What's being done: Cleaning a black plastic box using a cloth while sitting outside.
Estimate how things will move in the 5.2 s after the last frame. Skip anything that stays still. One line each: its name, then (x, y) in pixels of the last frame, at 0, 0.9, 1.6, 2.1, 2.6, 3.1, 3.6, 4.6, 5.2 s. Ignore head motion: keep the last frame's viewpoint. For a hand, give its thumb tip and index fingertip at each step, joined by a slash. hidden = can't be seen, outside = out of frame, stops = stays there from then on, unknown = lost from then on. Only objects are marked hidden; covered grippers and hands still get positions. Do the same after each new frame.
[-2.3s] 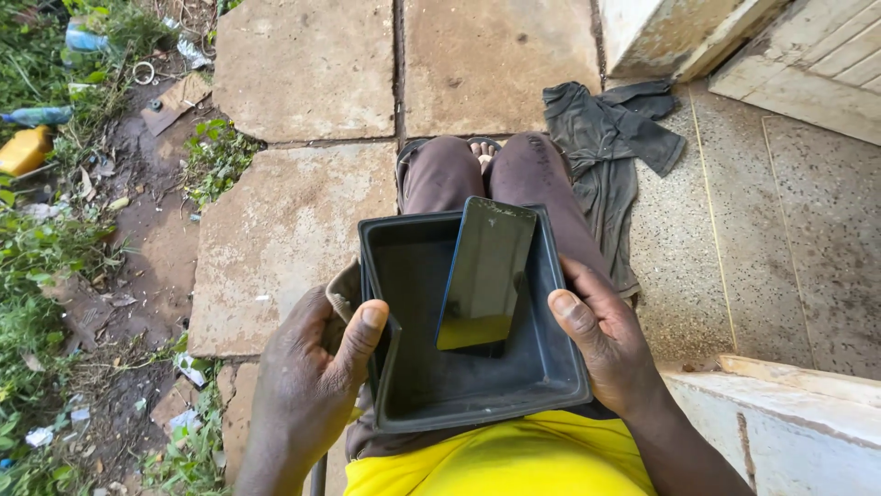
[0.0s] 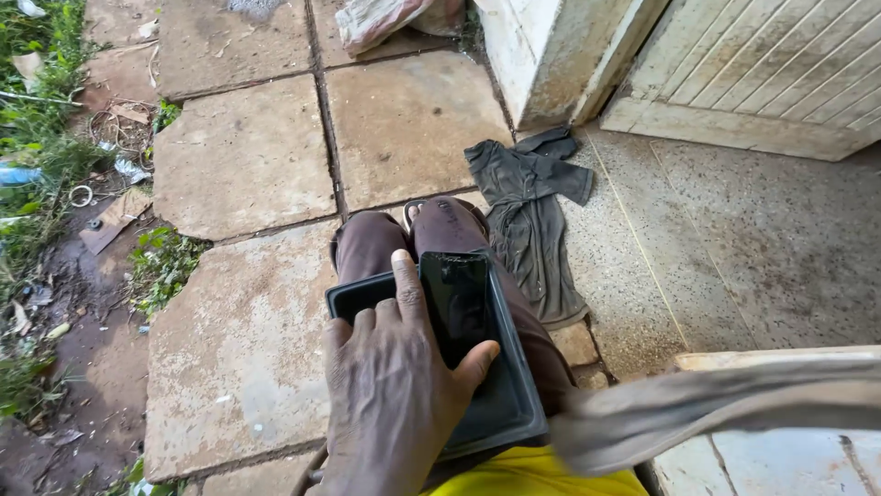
black plastic box: (475, 379) (475, 379) (407, 390) (411, 353) (423, 340) (417, 338) (422, 341) (415, 335) (409, 348)
blue smartphone with cracked screen: (457, 310) (276, 359) (300, 361) (301, 337) (313, 318) (310, 323) (311, 333) (310, 337) (312, 343)
grey-beige cleaning cloth: hidden (399, 329) (496, 354) (514, 313) (511, 308) (500, 310) (518, 309) (510, 331) (506, 327)
left hand: (497, 349)/(391, 250) (308, 352)/(259, 320) (296, 346)/(307, 309) (309, 320)/(322, 290) (332, 303)/(331, 285) (328, 306)/(325, 288) (320, 314)/(327, 297) (346, 309)/(334, 287) (348, 325)/(326, 305)

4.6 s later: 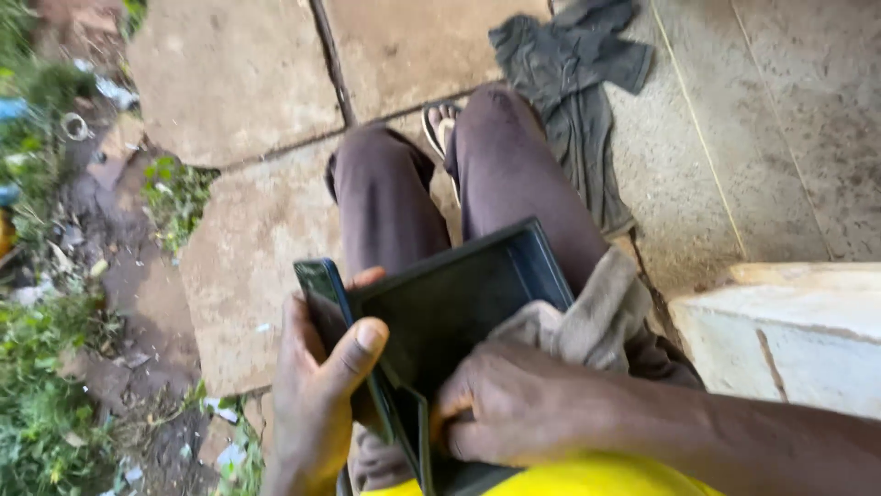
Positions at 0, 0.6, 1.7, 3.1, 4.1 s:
black plastic box: (468, 344) (458, 363) (441, 425) (424, 419) (423, 420)
blue smartphone with cracked screen: (341, 344) (343, 351) (335, 375) (349, 343) (348, 338)
grey-beige cleaning cloth: (585, 320) (583, 322) (553, 399) hidden (554, 373)
left hand: (379, 320)/(359, 275) (383, 339)/(354, 299) (373, 367)/(335, 339) (391, 364)/(324, 308) (386, 365)/(317, 304)
right hand: (456, 431)/(442, 434) (467, 476)/(459, 475) (621, 404)/(604, 413) (486, 306)/(491, 296) (491, 319)/(472, 274)

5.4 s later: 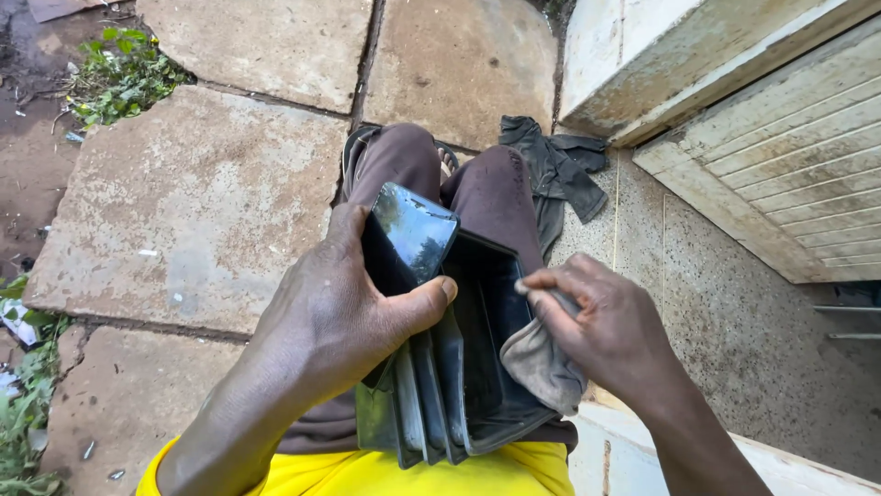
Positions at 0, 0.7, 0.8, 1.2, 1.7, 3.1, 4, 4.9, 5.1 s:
black plastic box: (461, 351) (446, 356) (447, 356) (450, 355) (450, 356) (549, 379) (493, 342) (497, 291) (486, 287)
blue smartphone with cracked screen: (406, 255) (403, 256) (406, 253) (409, 256) (404, 257) (494, 332) (433, 230) (452, 186) (453, 186)
grey-beige cleaning cloth: (544, 358) (520, 379) (520, 381) (507, 390) (536, 321) (600, 412) (614, 351) (519, 244) (512, 243)
left hand: (445, 294)/(373, 202) (441, 290)/(367, 212) (443, 291)/(369, 216) (444, 295)/(373, 218) (443, 304)/(373, 206) (514, 391)/(472, 250) (473, 279)/(410, 219) (489, 239)/(425, 164) (488, 230)/(424, 158)
right hand: (523, 316)/(514, 307) (477, 293)/(486, 293) (479, 297)/(487, 296) (509, 349)/(502, 356) (516, 362)/(511, 368) (518, 463)/(515, 472) (656, 318)/(627, 304) (531, 274)/(532, 248) (521, 275)/(528, 262)

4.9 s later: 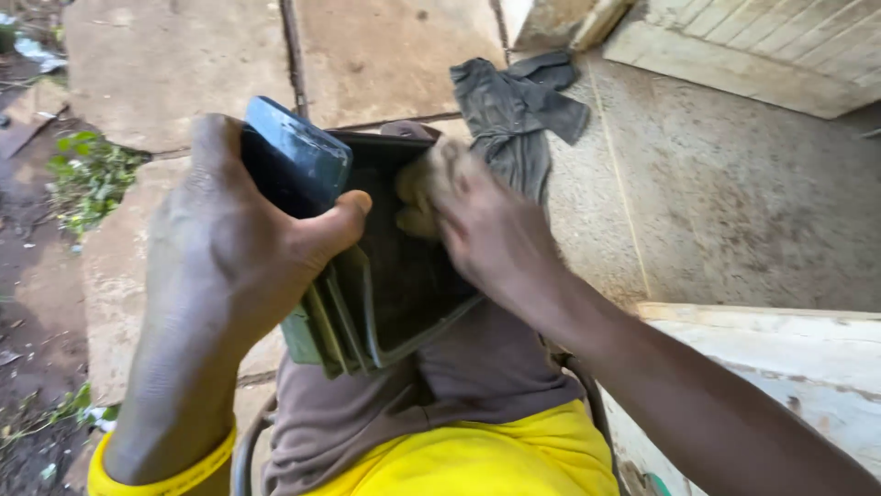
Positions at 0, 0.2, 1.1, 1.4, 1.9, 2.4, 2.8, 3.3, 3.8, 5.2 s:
black plastic box: (392, 255) (378, 256) (377, 260) (371, 256) (368, 256) (371, 268) (365, 271) (368, 280) (362, 282) (362, 273)
blue smartphone with cracked screen: (293, 168) (295, 168) (263, 207) (252, 212) (256, 215) (256, 223) (256, 225) (253, 236) (256, 228) (250, 236)
grey-beige cleaning cloth: (423, 196) (425, 195) (381, 215) (380, 201) (381, 263) (368, 267) (377, 284) (397, 314) (386, 216) (357, 326)
left hand: (357, 207)/(257, 157) (352, 199)/(256, 151) (331, 224)/(263, 199) (327, 223)/(261, 199) (325, 232)/(260, 206) (323, 235)/(262, 209) (324, 242)/(265, 217) (321, 252)/(262, 228) (315, 245)/(259, 220) (306, 252)/(254, 230)
right hand: (446, 221)/(439, 194) (445, 224)/(451, 208) (380, 257)/(361, 244) (396, 228)/(399, 229) (430, 302)/(443, 307) (423, 279)/(426, 281) (419, 329)/(401, 317) (423, 371)/(415, 351) (374, 260)/(395, 237) (337, 343)/(320, 322)

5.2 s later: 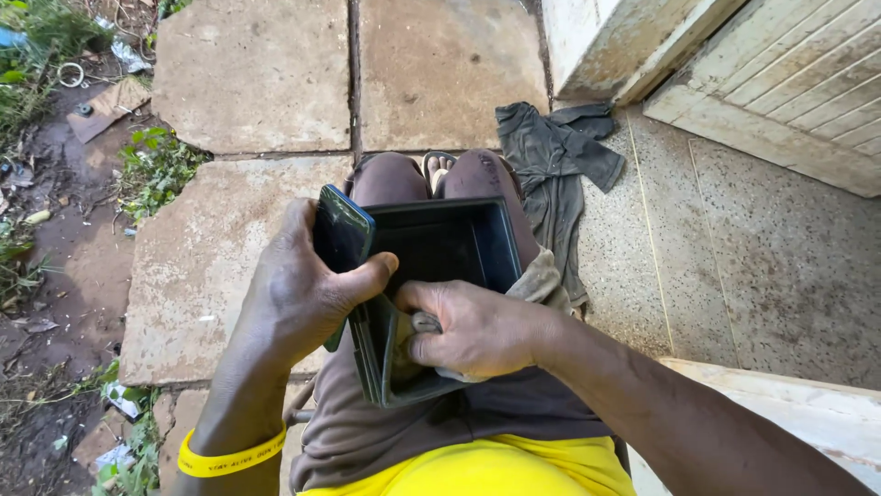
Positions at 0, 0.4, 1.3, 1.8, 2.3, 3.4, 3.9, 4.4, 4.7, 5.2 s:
black plastic box: (434, 289) (429, 302) (425, 307) (431, 309) (421, 310) (420, 308) (421, 310) stops
blue smartphone with cracked screen: (343, 244) (344, 243) (356, 237) (358, 235) (366, 233) (350, 235) (349, 234) (350, 234) (353, 232) (366, 241)
grey-beige cleaning cloth: (424, 338) (537, 285) (469, 348) (495, 253) (502, 318) (515, 227) (550, 247) (465, 245) (478, 237) (457, 353)
left hand: (390, 264)/(344, 239) (388, 258)/(346, 234) (395, 266)/(344, 238) (394, 265)/(351, 217) (401, 261)/(346, 200) (390, 263)/(345, 217) (389, 264)/(342, 225) (390, 263)/(340, 228) (391, 264)/(337, 221) (398, 274)/(351, 215)
right hand: (406, 351)/(390, 330) (436, 274)/(439, 257) (486, 349)/(474, 338) (486, 256)/(492, 237) (462, 257)/(478, 268) (494, 223)/(497, 207) (547, 224)/(541, 222) (465, 260)/(461, 250) (458, 276)/(450, 259) (453, 374)/(438, 366)

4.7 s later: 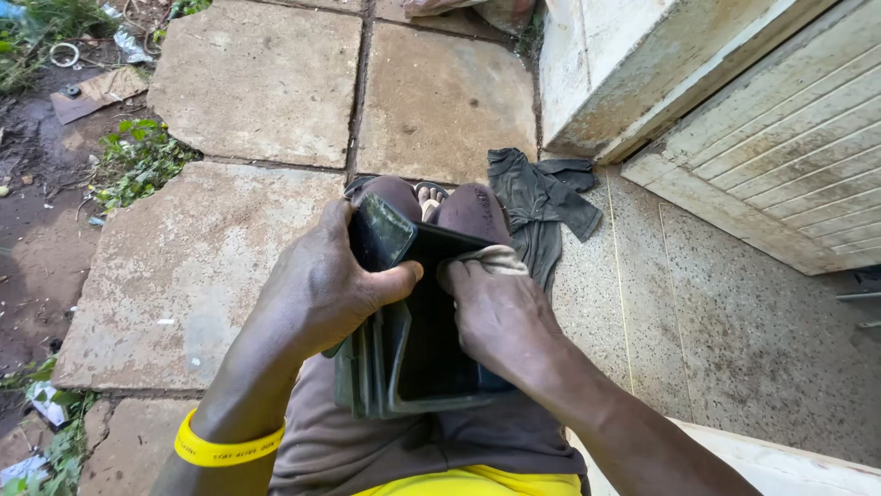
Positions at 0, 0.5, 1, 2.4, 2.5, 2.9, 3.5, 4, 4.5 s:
black plastic box: (427, 328) (433, 329) (446, 331) (438, 338) (439, 332) (426, 344) (433, 331) (435, 324) (434, 335)
blue smartphone with cracked screen: (379, 241) (390, 251) (391, 254) (379, 254) (384, 249) (378, 258) (381, 247) (376, 248) (374, 254)
grey-beige cleaning cloth: (489, 262) (461, 370) (449, 404) (572, 323) (536, 316) (455, 385) (553, 325) (439, 331) (483, 354)
left hand: (414, 276)/(361, 229) (419, 286)/(376, 225) (417, 287)/(370, 233) (416, 288)/(367, 235) (417, 289)/(369, 234) (415, 294)/(376, 203) (416, 287)/(369, 219) (408, 284)/(366, 244) (409, 285)/(368, 252)
right hand: (467, 297)/(459, 280) (457, 390)/(439, 382) (467, 443)/(441, 413) (612, 279)/(585, 267) (552, 288)/(527, 275) (467, 364)/(476, 352) (544, 285)/(539, 289) (417, 332)/(415, 334) (473, 358)/(469, 346)

